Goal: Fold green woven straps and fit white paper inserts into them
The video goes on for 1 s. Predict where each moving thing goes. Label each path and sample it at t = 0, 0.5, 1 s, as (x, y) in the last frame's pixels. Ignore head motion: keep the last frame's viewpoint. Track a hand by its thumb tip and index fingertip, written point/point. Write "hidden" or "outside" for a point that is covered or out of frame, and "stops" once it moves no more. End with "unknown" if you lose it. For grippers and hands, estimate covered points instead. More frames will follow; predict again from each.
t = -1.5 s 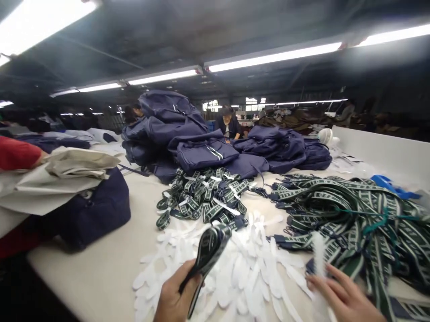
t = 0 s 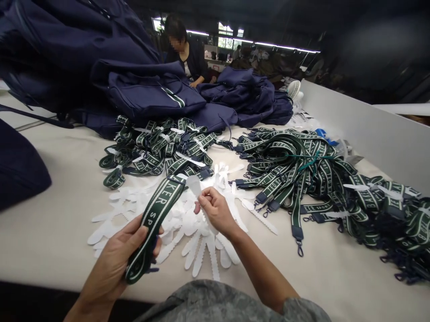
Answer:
folded green woven strap: (155, 225) (173, 228) (172, 232)
white paper insert strip: (202, 200) (181, 223) (186, 243)
left hand: (155, 226)/(160, 222) (171, 230)/(160, 215) (169, 233)/(170, 226)
right hand: (197, 197)/(198, 200) (180, 221)/(180, 232) (180, 231)/(176, 227)

